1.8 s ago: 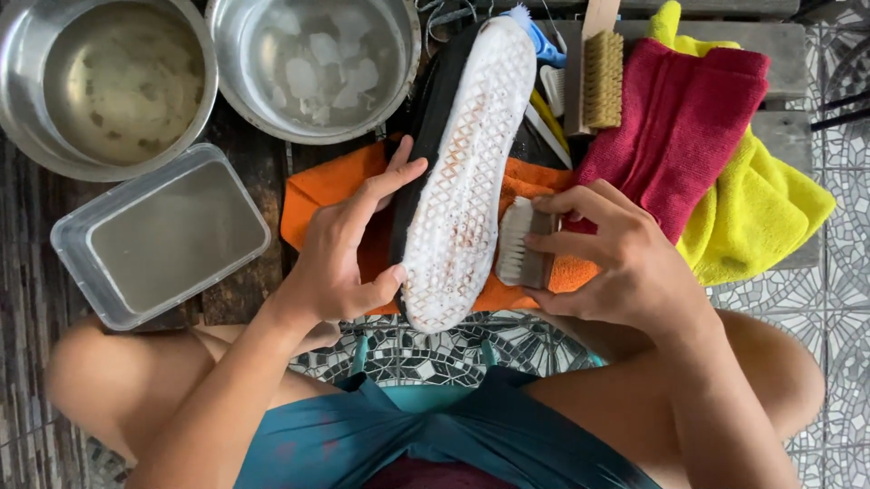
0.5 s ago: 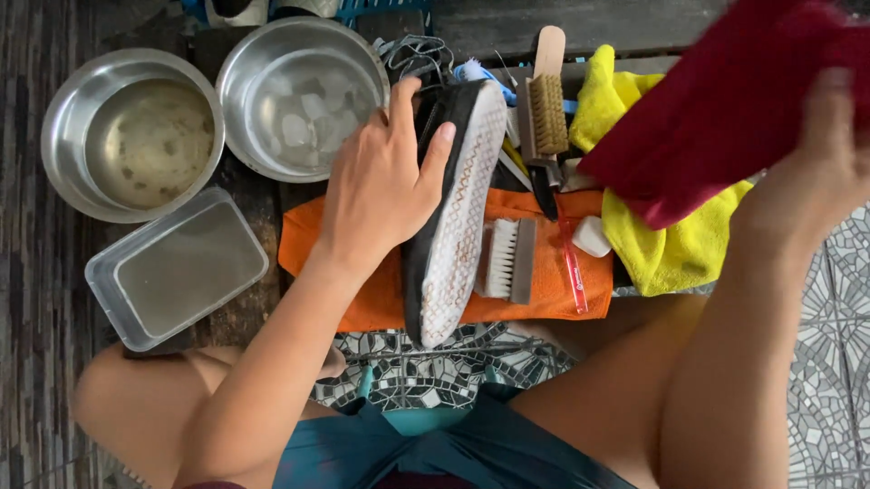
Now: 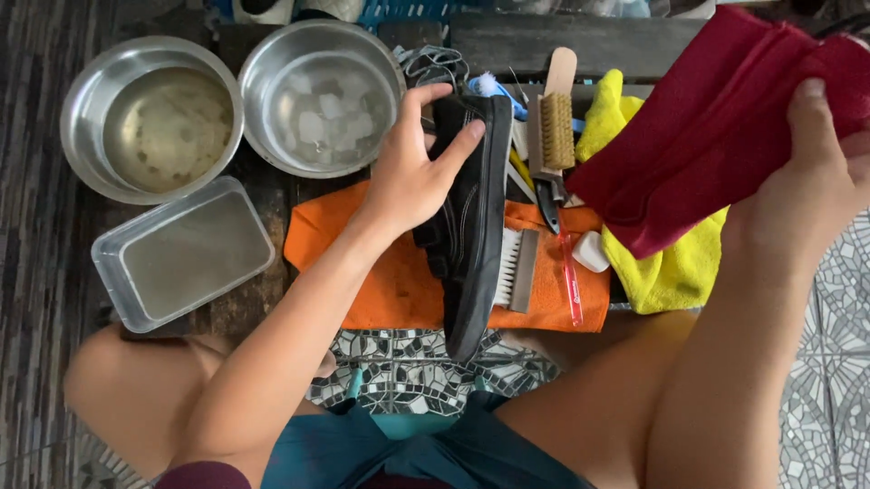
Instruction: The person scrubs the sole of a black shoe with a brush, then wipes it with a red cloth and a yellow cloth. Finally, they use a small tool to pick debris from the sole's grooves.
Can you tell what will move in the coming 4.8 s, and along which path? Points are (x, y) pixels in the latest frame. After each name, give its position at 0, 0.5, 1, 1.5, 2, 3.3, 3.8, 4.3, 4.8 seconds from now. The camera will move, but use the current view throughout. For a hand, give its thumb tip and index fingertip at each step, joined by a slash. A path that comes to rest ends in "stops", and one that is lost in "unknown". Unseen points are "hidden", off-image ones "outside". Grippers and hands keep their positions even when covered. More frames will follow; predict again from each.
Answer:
black shoe with gum sole: (469, 224) (402, 265) (399, 269) (395, 264) stops
red cloth: (707, 129) (606, 151) (477, 154) (459, 168) (460, 200) (487, 238) (512, 206) (523, 179) (575, 154)
left hand: (474, 127)/(445, 90) (394, 183)/(400, 152) (400, 192)/(413, 158) (395, 179)/(405, 152) (397, 181)/(409, 151) (394, 177)/(408, 153) (391, 180)/(405, 155) stops
right hand: (814, 88)/(847, 81) (632, 101)/(642, 145) (462, 163)/(479, 176) (481, 202)/(447, 162) (482, 236)/(440, 189) (473, 309)/(417, 302) (520, 206)/(509, 189) (534, 166)/(525, 161) (610, 146)/(609, 125)

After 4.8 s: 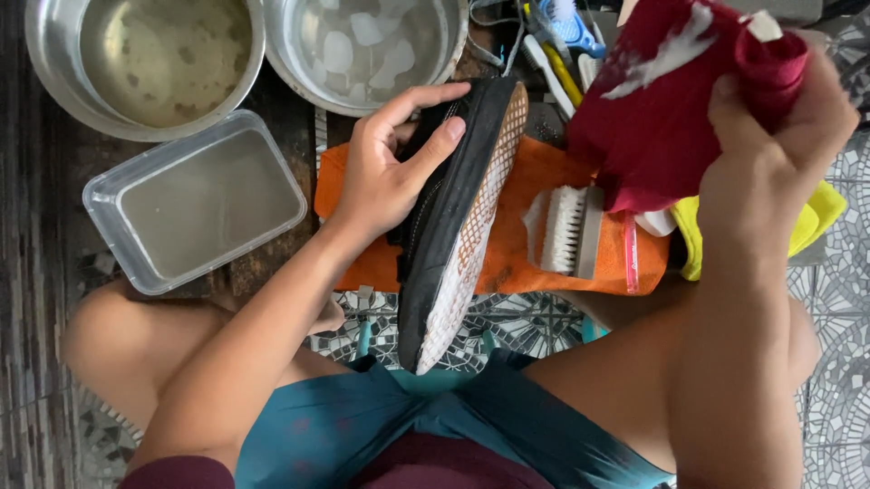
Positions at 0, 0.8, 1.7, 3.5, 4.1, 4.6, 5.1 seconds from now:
black shoe with gum sole: (457, 220) (457, 216) (455, 219) (457, 216) (454, 225) (459, 225) (438, 236)
red cloth: (666, 102) (618, 154) (600, 136) hidden (779, 38) (728, 13) (760, 32)
yellow cloth: (809, 217) (809, 217) (809, 217) (809, 217) (809, 217) (809, 217) (744, 164)
left hand: (459, 125)/(470, 92) (453, 127)/(458, 95) (455, 127)/(460, 96) (454, 125)/(461, 95) (452, 130)/(459, 98) (448, 125)/(454, 96) (427, 133)/(431, 104)
right hand: (717, 94)/(724, 67) (579, 220)/(541, 172) (595, 162)/(583, 112) unknown

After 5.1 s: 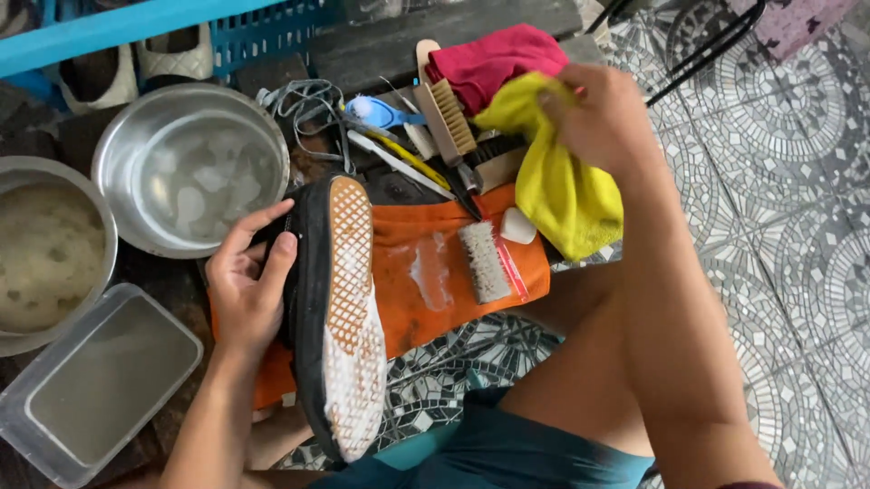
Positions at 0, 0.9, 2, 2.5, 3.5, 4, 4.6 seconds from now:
black shoe with gum sole: (337, 315) (344, 308) (349, 280) (347, 280) (348, 272) stops
yellow cloth: (560, 170) (440, 194) (445, 231) (439, 246) (450, 271) (441, 282) (448, 288)
left hand: (291, 235)/(293, 207) (305, 228)/(306, 199) (341, 214)/(324, 200) (336, 211)/(325, 215) (334, 209)/(325, 219) (334, 210)/(323, 223) (333, 213)/(324, 228)
right hand: (544, 96)/(559, 117) (491, 122)/(515, 81) (416, 208)/(376, 152) (395, 297)/(376, 270) (405, 381)/(372, 350) (401, 400)/(359, 371) (396, 423)/(369, 421)

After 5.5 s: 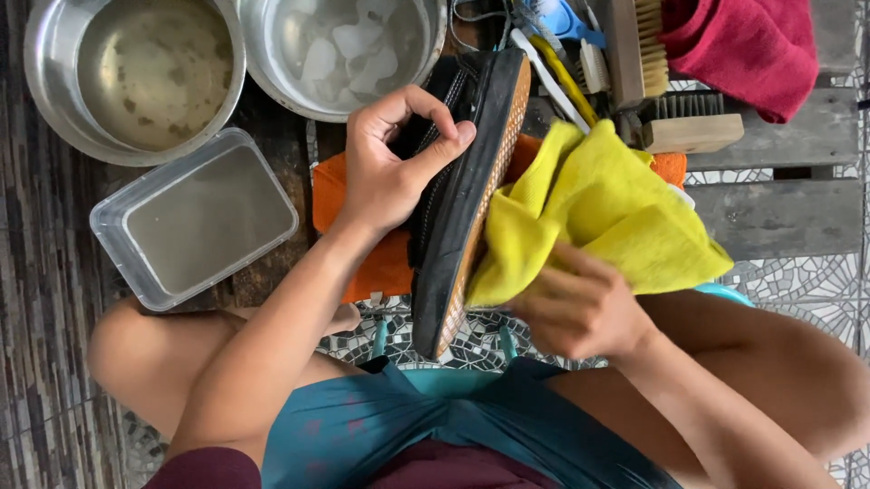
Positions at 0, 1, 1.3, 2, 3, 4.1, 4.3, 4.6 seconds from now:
yellow cloth: (591, 217) (608, 213) (613, 205) (606, 214) (602, 206) (589, 244) (578, 248) (616, 205)
left hand: (466, 128)/(451, 143) (467, 130)/(451, 130) (470, 132)/(477, 82) (482, 152)/(483, 85) (448, 187)/(447, 104) (445, 183)/(445, 104) (445, 185)/(442, 99) (456, 190)/(427, 79)
right hand: (520, 300)/(497, 302) (519, 287)/(495, 244) (562, 248)/(542, 225) (528, 267)/(509, 232) (498, 230)/(505, 160) (517, 378)/(492, 360) (588, 284)/(553, 252) (650, 123)/(621, 130)

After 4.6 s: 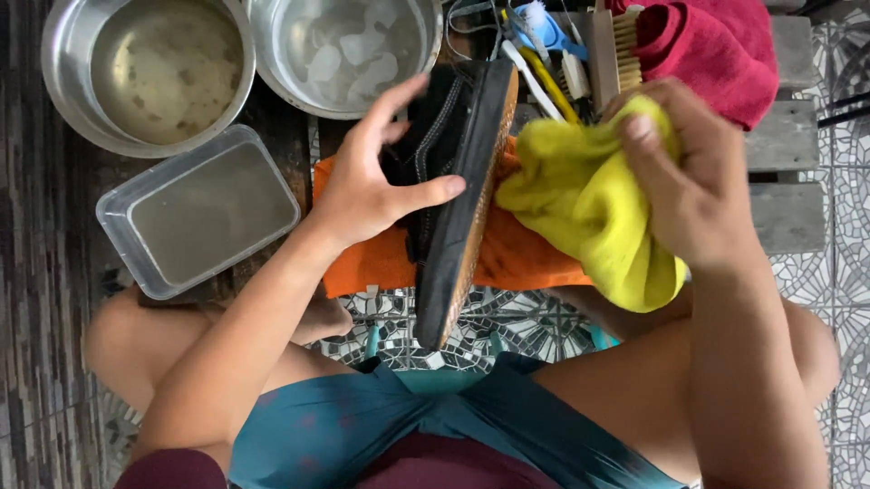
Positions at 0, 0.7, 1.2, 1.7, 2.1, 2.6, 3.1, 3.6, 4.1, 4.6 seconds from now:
black shoe with gum sole: (459, 201) (481, 202) (478, 222) (465, 223) stops
yellow cloth: (598, 197) (794, 112) (662, 204) (657, 184) (654, 174) (645, 172) (642, 171) (642, 170) (636, 173) (632, 168)
left hand: (452, 181)/(425, 82) (427, 111)/(422, 180) (459, 133)/(462, 152) (461, 174)/(435, 126) (458, 178)/(430, 121) (455, 172)/(413, 172) stops
right hand: (626, 120)/(601, 129) (704, 103)/(685, 86) (578, 150)/(594, 134) (549, 137)/(564, 124) (532, 122)/(539, 113) (517, 142)/(524, 142) (515, 184)/(519, 174) (516, 222)/(515, 222) (513, 195)/(525, 188) (499, 236)/(505, 237)

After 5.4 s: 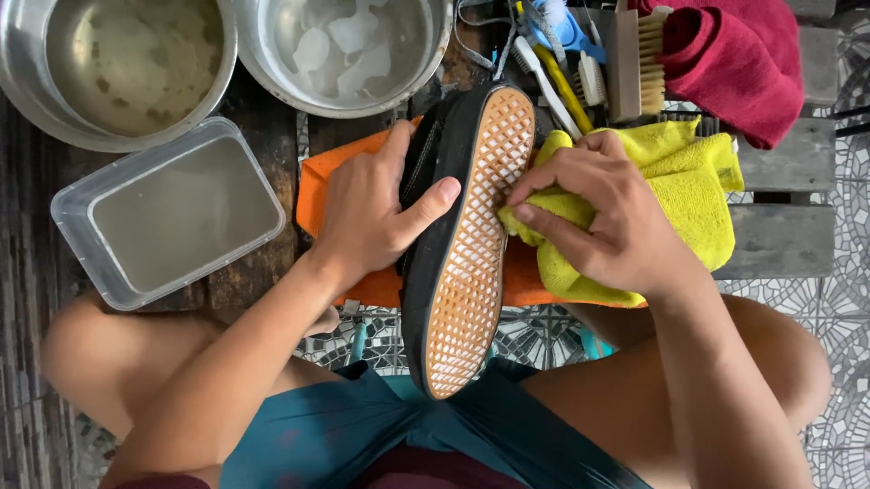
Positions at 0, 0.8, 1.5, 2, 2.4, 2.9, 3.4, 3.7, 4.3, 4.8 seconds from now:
yellow cloth: (646, 201) (645, 196) (637, 200) (631, 202) (625, 199) (631, 205) (631, 206) (634, 208) (628, 192) (619, 190)
left hand: (455, 191)/(414, 178) (456, 189)/(412, 180) (458, 189)/(418, 172) (459, 190)/(421, 161) (459, 186)/(419, 169) (457, 188)/(421, 166) (459, 189)/(418, 173) stops
right hand: (516, 215)/(514, 207) (506, 212)/(505, 215) (503, 208)/(515, 194) (500, 206)/(502, 206) (492, 206)/(496, 207) (504, 197)/(501, 200) (502, 193)/(492, 199) (505, 191)/(499, 191) (486, 189)/(496, 196) (515, 180)/(527, 173)

